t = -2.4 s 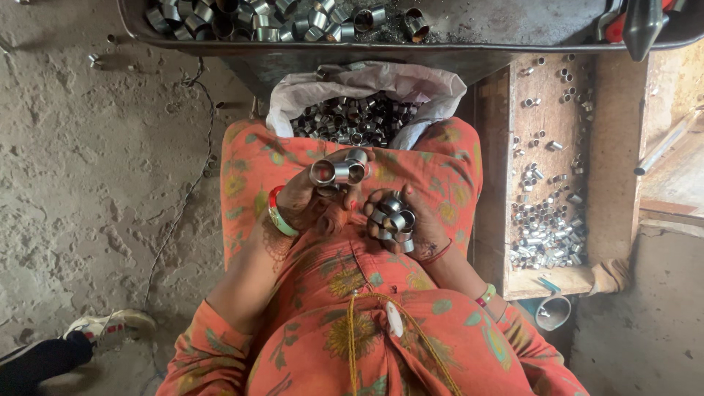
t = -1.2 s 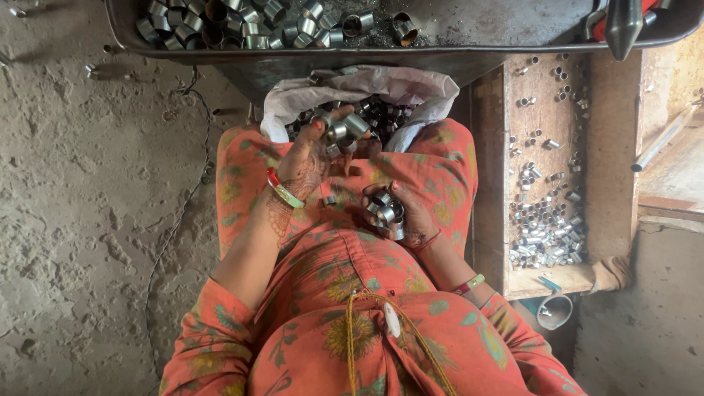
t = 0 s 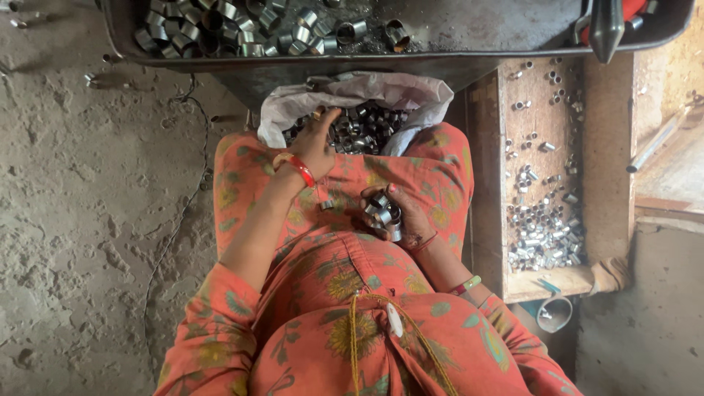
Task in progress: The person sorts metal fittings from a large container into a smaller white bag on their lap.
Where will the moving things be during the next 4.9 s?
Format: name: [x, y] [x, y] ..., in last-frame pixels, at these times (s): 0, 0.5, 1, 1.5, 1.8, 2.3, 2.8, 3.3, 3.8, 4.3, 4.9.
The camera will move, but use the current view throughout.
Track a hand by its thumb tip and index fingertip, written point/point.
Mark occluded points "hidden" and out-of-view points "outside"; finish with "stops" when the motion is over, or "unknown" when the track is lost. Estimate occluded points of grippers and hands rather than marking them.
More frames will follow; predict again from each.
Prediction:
bunch of steel rings: [382, 212] [399, 182] [376, 165] [389, 166] [408, 176] [430, 178] [433, 177] [422, 191] [405, 185] [382, 148] [376, 150]
left hand: [326, 144]/[336, 109] [323, 165]/[333, 128] [330, 143]/[353, 137] [336, 138]/[359, 134] [358, 144]/[366, 132] [324, 220]/[323, 213] [331, 109]/[317, 99] [306, 71]/[298, 58] [320, 98]/[310, 82] [344, 128]/[371, 140] [353, 129]/[369, 132]
right hand: [394, 185]/[368, 192] [411, 146]/[388, 156] [360, 146]/[365, 132] [373, 147]/[369, 131] [409, 140]/[389, 140] [448, 137]/[422, 148] [451, 137]/[419, 147] [437, 155]/[408, 169] [417, 147]/[389, 163] [404, 120]/[388, 120] [408, 107]/[403, 105]

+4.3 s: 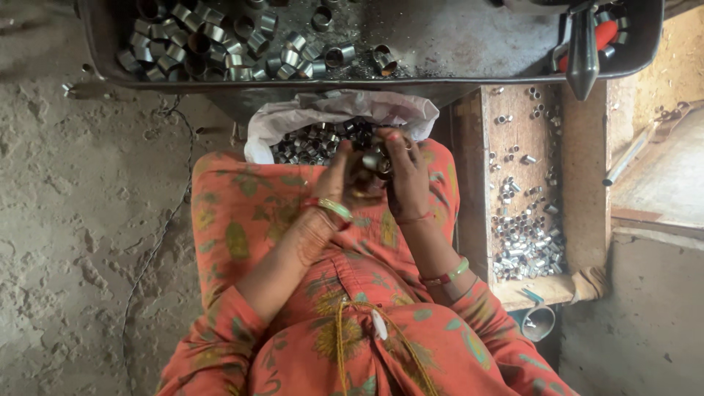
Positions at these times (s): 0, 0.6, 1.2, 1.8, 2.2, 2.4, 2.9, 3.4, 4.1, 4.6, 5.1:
bunch of steel rings: [375, 163] [370, 165] [384, 150] [357, 166] [325, 152] [324, 151] [335, 141] hidden hidden hidden hidden
short steel sleeve: [384, 59] [384, 59] [384, 59] [384, 59] [380, 41] [374, 31] [353, 96] [361, 120] hidden hidden hidden
bunch of steel rings: hidden hidden hidden hidden hidden hidden hidden hidden [298, 34] [361, 8] [355, 100]
left hand: [339, 143]/[364, 155] [348, 145]/[363, 147] [363, 157]/[366, 144] [341, 139]/[364, 150] [307, 129]/[333, 130] [303, 125]/[336, 123] [317, 115]/[347, 111] [344, 131]/[347, 117] [324, 136]/[337, 138] [319, 124]/[338, 107] [328, 92]/[349, 84]
right hand: [397, 137]/[382, 137] [401, 125]/[396, 123] [427, 113]/[413, 117] [383, 139]/[370, 135] [364, 52]/[380, 15] [370, 38]/[374, 16] [362, 102]/[359, 70] [365, 130]/[364, 108] [315, 57]/[288, 16] [373, 8]/outside [384, 20]/outside

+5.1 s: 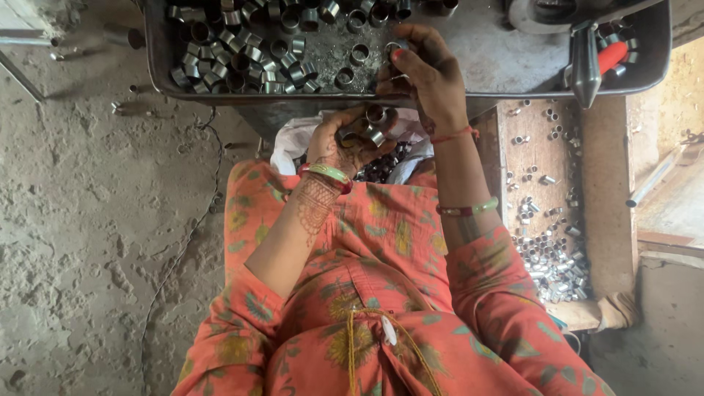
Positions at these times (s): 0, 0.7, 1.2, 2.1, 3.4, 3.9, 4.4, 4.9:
bunch of steel rings: [372, 124] [373, 152] [369, 157] hidden hidden hidden hidden hidden
bunch of steel rings: hidden hidden hidden hidden [447, 47] [424, 94] [412, 157] [401, 176]
bunch of steel rings: hidden hidden hidden hidden [361, 6] [367, 61] [369, 148] [357, 160]
left hand: [346, 117]/[366, 109] [349, 138]/[372, 125] [359, 152]/[375, 133] [373, 154]/[392, 140] [381, 27]/[369, 1] [357, 22]/[378, 24] [370, 157]/[370, 129] [366, 161]/[372, 141]
right hand: [399, 54]/[399, 33] [418, 133]/[410, 117] [418, 129]/[409, 127] [355, 34]/outside [488, 10]/[441, 8] [466, 57]/[417, 63] [438, 121]/[397, 128] [420, 145]/[382, 152]

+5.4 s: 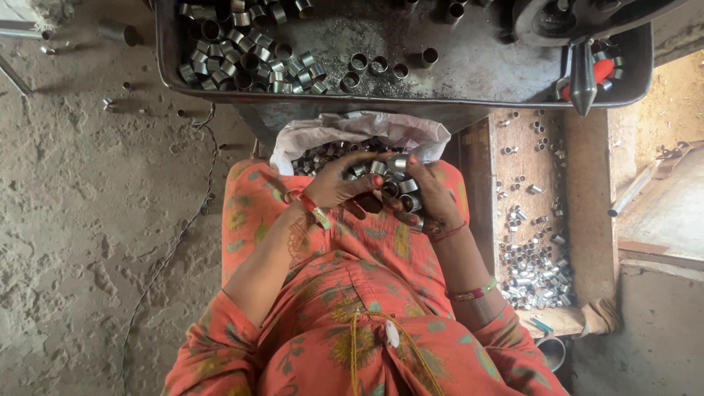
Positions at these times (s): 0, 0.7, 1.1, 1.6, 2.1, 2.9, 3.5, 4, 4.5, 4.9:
bunch of steel rings: [403, 185] [411, 173] [413, 176] [427, 180] [419, 179] [391, 166] [355, 169] [359, 171] [359, 174] [355, 170]
bunch of steel rings: [366, 172] [345, 159] hidden hidden hidden hidden hidden hidden hidden hidden
left hand: [375, 179]/[379, 160] [347, 161]/[348, 140] [344, 147]/[339, 137] [354, 152]/[346, 147] [344, 152]/[341, 150] [359, 155]/[361, 148] [341, 150]/[359, 152] [354, 146]/[373, 144] [360, 152]/[376, 152] [353, 151]/[367, 152]
right hand: [412, 157]/[385, 163] [429, 146]/[396, 148] [433, 150]/[401, 152] [447, 154]/[414, 154] [439, 154]/[407, 155] [408, 141]/[380, 142] [344, 174]/[358, 148] [430, 154]/[429, 128] [420, 149]/[415, 153] [402, 156]/[410, 150]

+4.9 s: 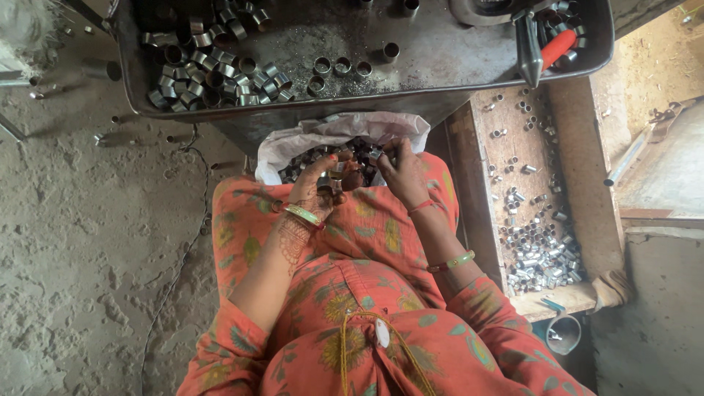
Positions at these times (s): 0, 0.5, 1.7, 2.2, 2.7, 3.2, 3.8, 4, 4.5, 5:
bunch of steel rings: [336, 176] [331, 186] [342, 189] [344, 200] [349, 201] [307, 192] [325, 166] [334, 162] hidden hidden
left hand: [330, 158]/[346, 157] [329, 162]/[351, 163] [346, 163]/[362, 168] [345, 174]/[361, 179] [345, 176]/[364, 180] [295, 174]/[321, 162] [305, 172]/[327, 141] [324, 171]/[326, 140] [322, 111]/[322, 87] [327, 92]/[311, 69]
right hand: [384, 156]/[391, 149] [373, 165]/[365, 160] outside outside [440, 10]/outside [427, 29]/[444, 6] [434, 43]/[437, 40] [438, 42]/[442, 39] [369, 56]/[381, 36] [347, 83]/[345, 46]

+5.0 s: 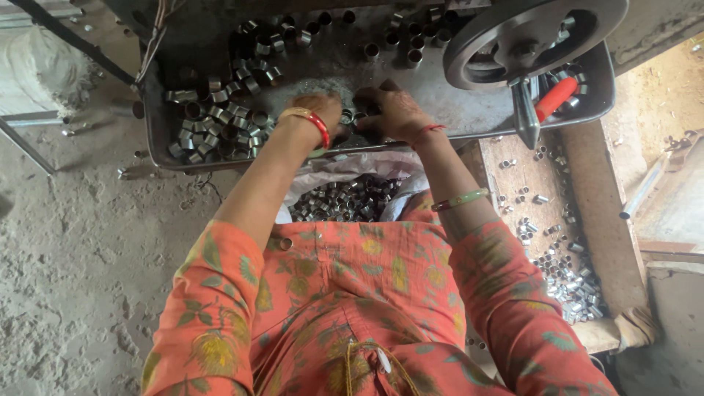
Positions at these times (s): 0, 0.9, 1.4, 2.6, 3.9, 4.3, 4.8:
bunch of steel rings: [354, 116] [356, 198] [354, 216] hidden hidden hidden hidden
bunch of steel rings: hidden hidden hidden [413, 35] [336, 211] [350, 212] [367, 217]
left hand: [340, 132]/[326, 111] [359, 211]/[348, 162] [352, 227]/[355, 189] [313, 233]/[301, 219] [318, 188]/[345, 182] [331, 193]/[348, 184] [374, 221]/[374, 193]
right hand: [359, 124]/[359, 90] [376, 207]/[366, 167] [372, 211]/[370, 198] [388, 53]/[405, 14] [343, 196]/[331, 172] [421, 173]/[407, 167] [374, 214]/[363, 203]

